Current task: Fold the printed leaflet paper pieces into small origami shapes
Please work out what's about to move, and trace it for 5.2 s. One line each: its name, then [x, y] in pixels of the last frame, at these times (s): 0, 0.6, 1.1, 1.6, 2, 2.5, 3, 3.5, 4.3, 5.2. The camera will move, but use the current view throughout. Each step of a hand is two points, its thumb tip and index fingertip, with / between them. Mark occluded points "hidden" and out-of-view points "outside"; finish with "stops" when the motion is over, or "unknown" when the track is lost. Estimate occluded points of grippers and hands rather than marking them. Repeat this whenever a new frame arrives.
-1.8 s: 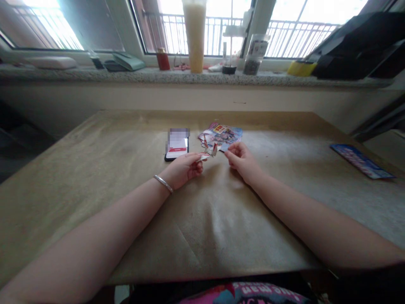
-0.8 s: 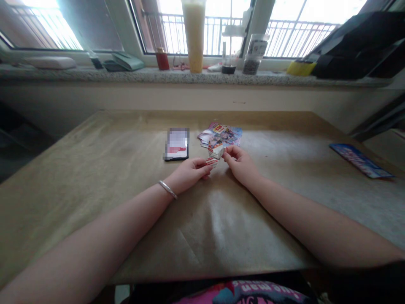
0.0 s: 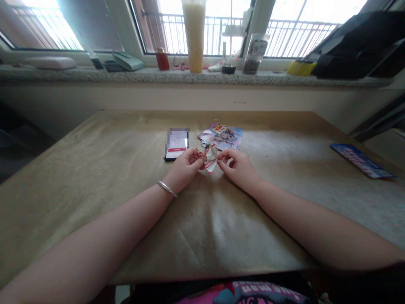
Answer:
left hand: [208, 158]/[202, 159] [209, 160]/[201, 161] [205, 160]/[205, 160] [208, 157]/[202, 158] [208, 159]/[208, 165] [207, 159]/[208, 164] [209, 157]/[208, 164] [208, 156]/[207, 162] [204, 152]/[200, 163] [207, 158]/[206, 164]
right hand: [218, 162]/[218, 160] [215, 161]/[219, 165] [221, 153]/[222, 153] [218, 155]/[225, 159] [212, 161]/[222, 162] [214, 160]/[215, 162] [215, 160]/[215, 160] [219, 158]/[216, 156] [221, 150]/[217, 156] [214, 157]/[220, 153]

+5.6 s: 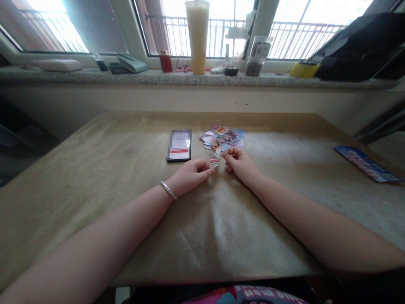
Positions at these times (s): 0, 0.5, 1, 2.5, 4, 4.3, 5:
small folded paper origami crane: [215, 157] [209, 143] [199, 139] stops
single printed leaflet sheet: hidden hidden hidden [224, 136] [227, 159] [220, 172] [220, 175]
stack of printed leaflet sheets: [223, 138] [223, 138] [223, 138] [230, 132] [231, 136] stops
left hand: [217, 171]/[208, 178] [211, 170]/[207, 176] [210, 169]/[206, 176] [210, 171]/[207, 176] [211, 171]/[218, 165] [211, 174]/[217, 162] [204, 176]/[209, 170]
right hand: [221, 153]/[226, 157] [212, 142]/[213, 143] [204, 139]/[203, 139] [217, 147]/[215, 144] [230, 184]/[228, 180] [233, 197]/[228, 189] [241, 188]/[240, 189]

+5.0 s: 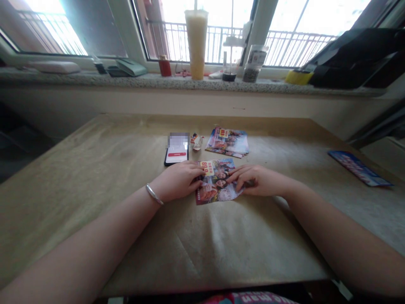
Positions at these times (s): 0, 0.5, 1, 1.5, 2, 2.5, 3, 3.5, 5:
single printed leaflet sheet: [217, 181] [222, 185] [227, 188] [229, 191] [229, 192] [227, 193] [227, 194] [227, 195] [222, 192]
left hand: [202, 182]/[206, 176] [203, 182]/[208, 176] [201, 189]/[209, 182] [206, 192]/[217, 182] [207, 196]/[219, 186] [208, 194]/[219, 185] [206, 195]/[218, 185] [213, 197]/[222, 186] [205, 191]/[216, 185]
right hand: [239, 194]/[238, 195] [246, 196]/[245, 199] [248, 186]/[242, 187] [247, 187]/[242, 186] [232, 179]/[227, 176] [229, 175]/[226, 176] [229, 176]/[224, 174] [228, 179]/[227, 182] [226, 183]/[216, 177]

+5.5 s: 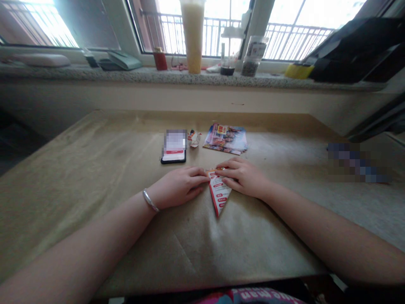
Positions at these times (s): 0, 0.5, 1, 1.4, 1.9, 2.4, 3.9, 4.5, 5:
single printed leaflet sheet: [220, 190] [220, 191] [220, 191] [220, 189] [221, 187] [221, 185] [224, 182] stops
left hand: [203, 188]/[213, 182] [203, 187]/[212, 182] [208, 190]/[217, 184] [211, 194]/[220, 184] [208, 195]/[222, 186] [207, 197]/[222, 188] stops
right hand: [223, 180]/[213, 174] [223, 181]/[213, 174] [223, 183]/[213, 175] [222, 184]/[214, 175] [226, 185]/[223, 181] [229, 188]/[226, 177] [238, 175]/[241, 168] [242, 168]/[245, 168] [246, 165]/[248, 166]

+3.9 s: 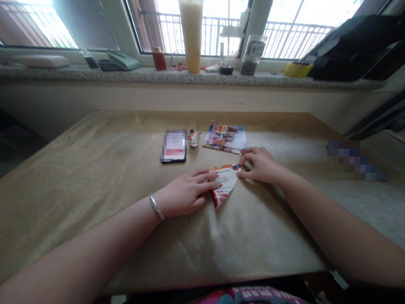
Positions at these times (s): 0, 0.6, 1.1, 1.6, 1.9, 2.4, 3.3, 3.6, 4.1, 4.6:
single printed leaflet sheet: [224, 181] [225, 181] [225, 181] [226, 180] [224, 180] [222, 181] [216, 167] stops
left hand: [205, 196]/[221, 186] [204, 196]/[222, 186] [205, 196]/[222, 186] [204, 196]/[222, 186] [204, 196]/[222, 186] [206, 193]/[218, 182] [209, 187]/[220, 179] stops
right hand: [238, 174]/[241, 167] [242, 166]/[245, 166] [246, 163]/[248, 164] [248, 160]/[248, 162] [241, 168]/[239, 168] [235, 184]/[234, 185] [224, 178]/[221, 179] [226, 178]/[220, 180] [229, 178]/[223, 181] [230, 178]/[224, 182]

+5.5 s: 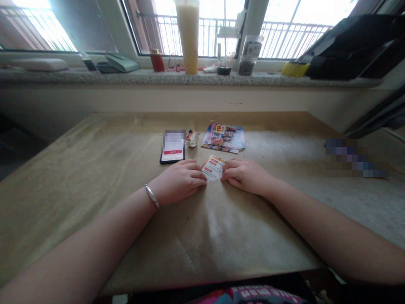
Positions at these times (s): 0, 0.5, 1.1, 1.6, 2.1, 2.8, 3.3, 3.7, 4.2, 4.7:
left hand: [201, 186]/[208, 187] [199, 182]/[204, 183] [195, 177]/[199, 181] [189, 177]/[192, 182] [186, 177]/[188, 183] [198, 181]/[207, 179] [196, 181]/[205, 182] [186, 180]/[197, 184] [184, 179]/[191, 184] [178, 179]/[187, 185]
right hand: [228, 178]/[223, 182] [227, 178]/[222, 181] [226, 178]/[218, 180] [227, 178]/[218, 180] [228, 178]/[218, 181] [222, 178]/[212, 178] [226, 178]/[217, 181] [234, 177]/[225, 181] [243, 174]/[236, 180] [251, 173]/[243, 180]

